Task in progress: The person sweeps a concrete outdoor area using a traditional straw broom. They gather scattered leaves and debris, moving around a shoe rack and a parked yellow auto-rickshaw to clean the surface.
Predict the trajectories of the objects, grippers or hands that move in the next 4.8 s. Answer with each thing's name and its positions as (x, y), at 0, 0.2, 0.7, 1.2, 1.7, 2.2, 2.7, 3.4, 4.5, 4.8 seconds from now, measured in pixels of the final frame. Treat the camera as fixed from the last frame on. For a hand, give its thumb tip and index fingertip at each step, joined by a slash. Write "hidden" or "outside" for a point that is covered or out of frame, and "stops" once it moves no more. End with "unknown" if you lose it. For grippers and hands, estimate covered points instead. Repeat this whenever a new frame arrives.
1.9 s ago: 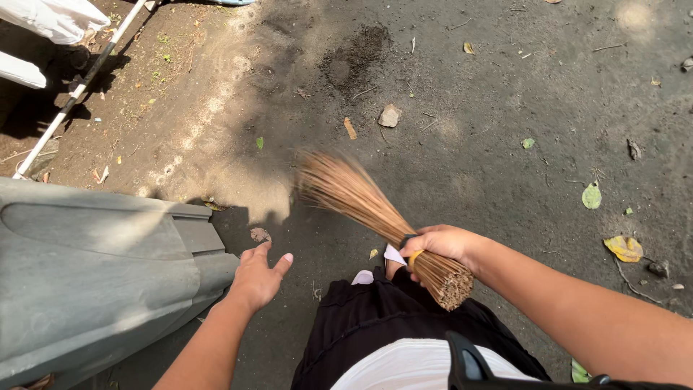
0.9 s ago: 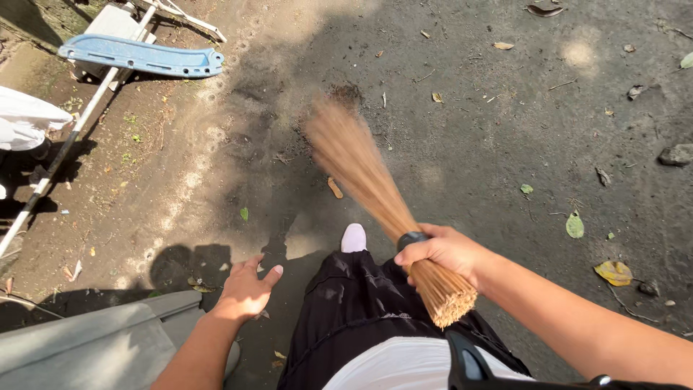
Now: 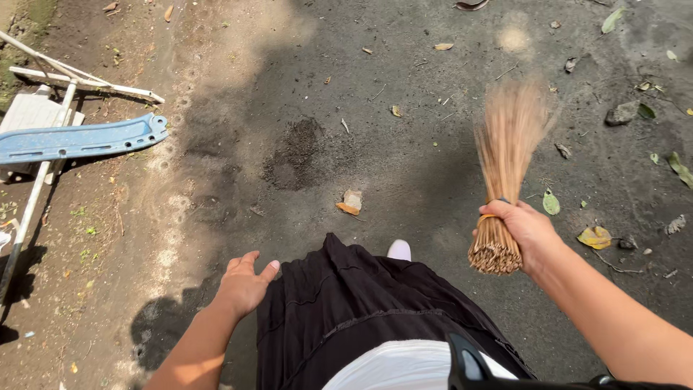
straw hand broom: (505, 184) (426, 171) (461, 133) (632, 91) (464, 102) (602, 66) outside outside outside outside
left hand: (275, 265)/(253, 252) (286, 251)/(262, 240) (316, 180)/(288, 174) (376, 121)/(348, 116) (365, 117)/(337, 110) (354, 93)/(327, 91) (320, 52)/(295, 55) (314, 15)/(292, 21) outside outside
right hand: (485, 208)/(488, 208) (437, 212)/(443, 190) (486, 146)/(481, 166) (604, 111)/(607, 115) (491, 122)/(481, 120) (582, 80)/(578, 92) (438, 4)/(429, 23) outside outside outside

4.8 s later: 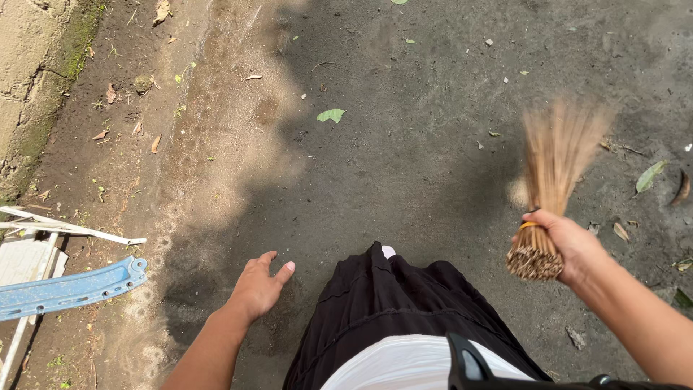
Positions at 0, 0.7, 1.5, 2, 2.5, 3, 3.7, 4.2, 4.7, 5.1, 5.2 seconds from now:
straw hand broom: (549, 193) (382, 147) (216, 155) (354, 59) (242, 52) (307, 12) (60, 71) (86, 17) (58, 8) (86, 15) (81, 3)
round light green leaf: (330, 115) (311, 111) outside stops
left hand: (292, 265)/(270, 253) (239, 311)/(216, 308) (174, 226)/(161, 227) (122, 198)/(113, 204) (152, 150)/(144, 158) (139, 137)/(134, 148) (43, 152)/(43, 165) outside (2, 99)/(9, 113) (25, 113)/(30, 132) (28, 109)/(33, 130)
right hand: (527, 216)/(529, 221) (400, 152)/(405, 165) (231, 172)/(251, 167) (357, 59)/(367, 74) (247, 64)/(275, 64) (317, 15)/(332, 31) (73, 64)/(104, 66) (94, 8)/(113, 25) (62, 9)/(94, 9) (103, 8)/(115, 6) outside

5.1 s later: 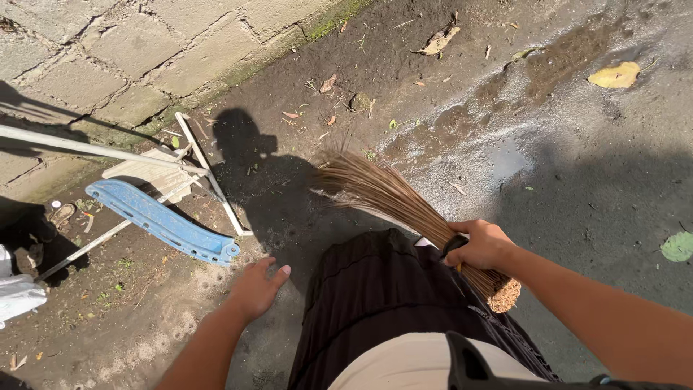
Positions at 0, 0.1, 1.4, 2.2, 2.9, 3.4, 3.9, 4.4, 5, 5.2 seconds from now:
straw hand broom: (417, 219) (424, 202) (671, 129) (602, 46) outside (683, 91) (692, 36) outside outside outside
curled dry beige leaf: (439, 40) (439, 40) (439, 40) outside (631, 91) stops
left hand: (285, 270)/(269, 260) (290, 271)/(274, 262) (410, 129)/(389, 121) (370, 62)/(349, 63) (425, 27)/(406, 30) (466, 20)/(449, 17) (493, 29)/(473, 27) (550, 21)/(521, 22) (597, 24)/(562, 24) (608, 31)/(570, 31)
right hand: (448, 265)/(450, 227) (456, 255)/(462, 218) (646, 150)/(656, 155) (598, 65)/(593, 79) outside/(594, 13) (679, 88)/(662, 107) (689, 68)/outside outside outside outside

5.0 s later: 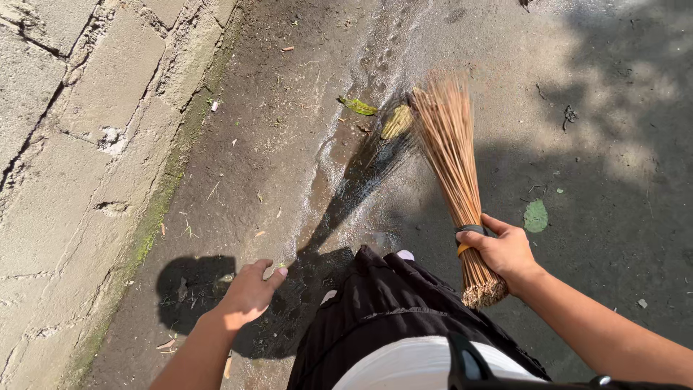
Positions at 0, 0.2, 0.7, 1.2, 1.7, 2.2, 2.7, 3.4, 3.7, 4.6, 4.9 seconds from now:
straw hand broom: (461, 193) (431, 205) (481, 158) (504, 149) (428, 140) (398, 113) (485, 147) (435, 167) (434, 131) (337, 74) (357, 23)
broad yellow leaf: (397, 121) (397, 121) (418, 109) (418, 93) (412, 75) (411, 64) (415, 77) (416, 73) (422, 65) (397, 116) (397, 116)
narrow yellow-green leaf: (357, 106) (357, 106) (357, 106) (357, 106) (357, 106) (320, 7) (302, 48) (302, 48) (302, 48) (302, 48) (294, 39)
left hand: (282, 271)/(266, 263) (297, 265)/(279, 258) (303, 252)/(284, 244) (321, 214)/(304, 210) (297, 209)/(280, 208) (312, 180)/(296, 179) (312, 188)/(295, 188) (313, 199)/(297, 199) (307, 203)/(290, 205) (286, 160)/(268, 165) (272, 201)/(256, 213)
right hand: (462, 238)/(483, 219) (461, 234)/(462, 231) (491, 169)/(490, 180) (500, 179)/(518, 173) (448, 165)/(449, 160) (428, 151)/(427, 143) (499, 167)/(511, 167) (446, 206)/(450, 193) (448, 165)/(456, 148) (382, 89)/(376, 86) (375, 21)/(374, 38)

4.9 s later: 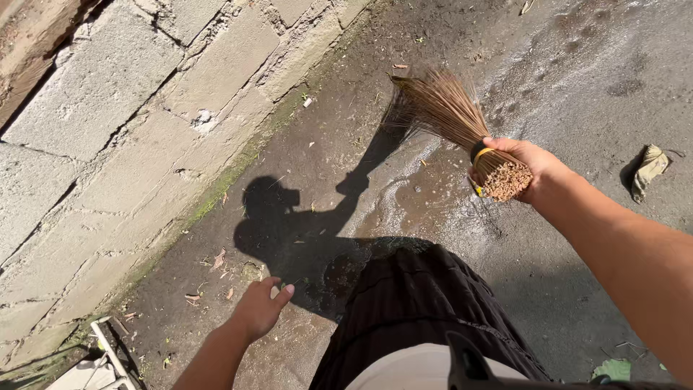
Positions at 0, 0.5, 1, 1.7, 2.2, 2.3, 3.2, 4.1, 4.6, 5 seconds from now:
straw hand broom: (466, 130) outside outside outside outside outside outside outside (670, 16) outside
round light green leaf: (612, 370) (612, 370) (612, 370) outside outside hidden hidden hidden hidden hidden
curled dry beige leaf: (649, 171) outside hidden hidden hidden hidden hidden hidden hidden hidden
narrow yellow-green leaf: (403, 82) (423, 74) stops
left hand: (290, 287)/(275, 282) (373, 213)/(360, 196) (416, 246)/(404, 219) outside/(472, 371) outside/(432, 351) (441, 375)/(422, 336) (491, 250)/(461, 232) (615, 166)/(565, 159) (508, 170)/(472, 180) (474, 174)/(442, 186)
right hand: (488, 141)/(481, 151) outside outside outside outside outside outside outside outside outside/(638, 7)

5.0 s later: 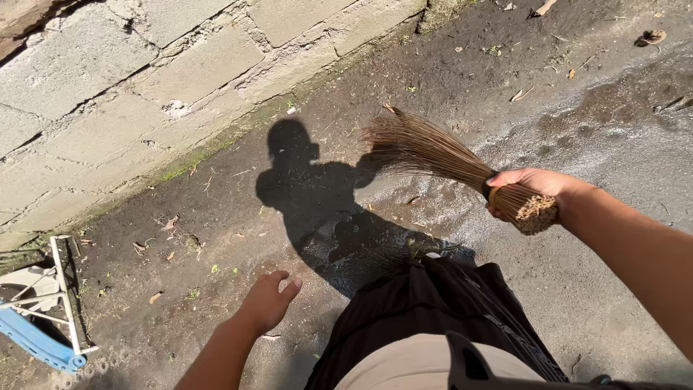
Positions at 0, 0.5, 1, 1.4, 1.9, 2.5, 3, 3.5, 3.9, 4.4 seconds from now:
straw hand broom: (466, 168) (649, 198) outside (582, 187) outside outside outside outside outside outside
narrow yellow-green leaf: (401, 124) (401, 124) (401, 124) (472, 118) outside outside outside outside outside hidden
left hand: (297, 282)/(284, 275) (348, 215)/(335, 205) (369, 209)/(355, 199) (411, 194)/(392, 185) (442, 176)/(419, 167) (567, 127)/(536, 122) (597, 97)/(562, 91) (618, 55)/(579, 56) (606, 20)/(566, 25) outside
right hand: (489, 183)/(487, 195) (684, 220)/(660, 219) outside (604, 255)/(601, 242) outside outside outside outside outside outside

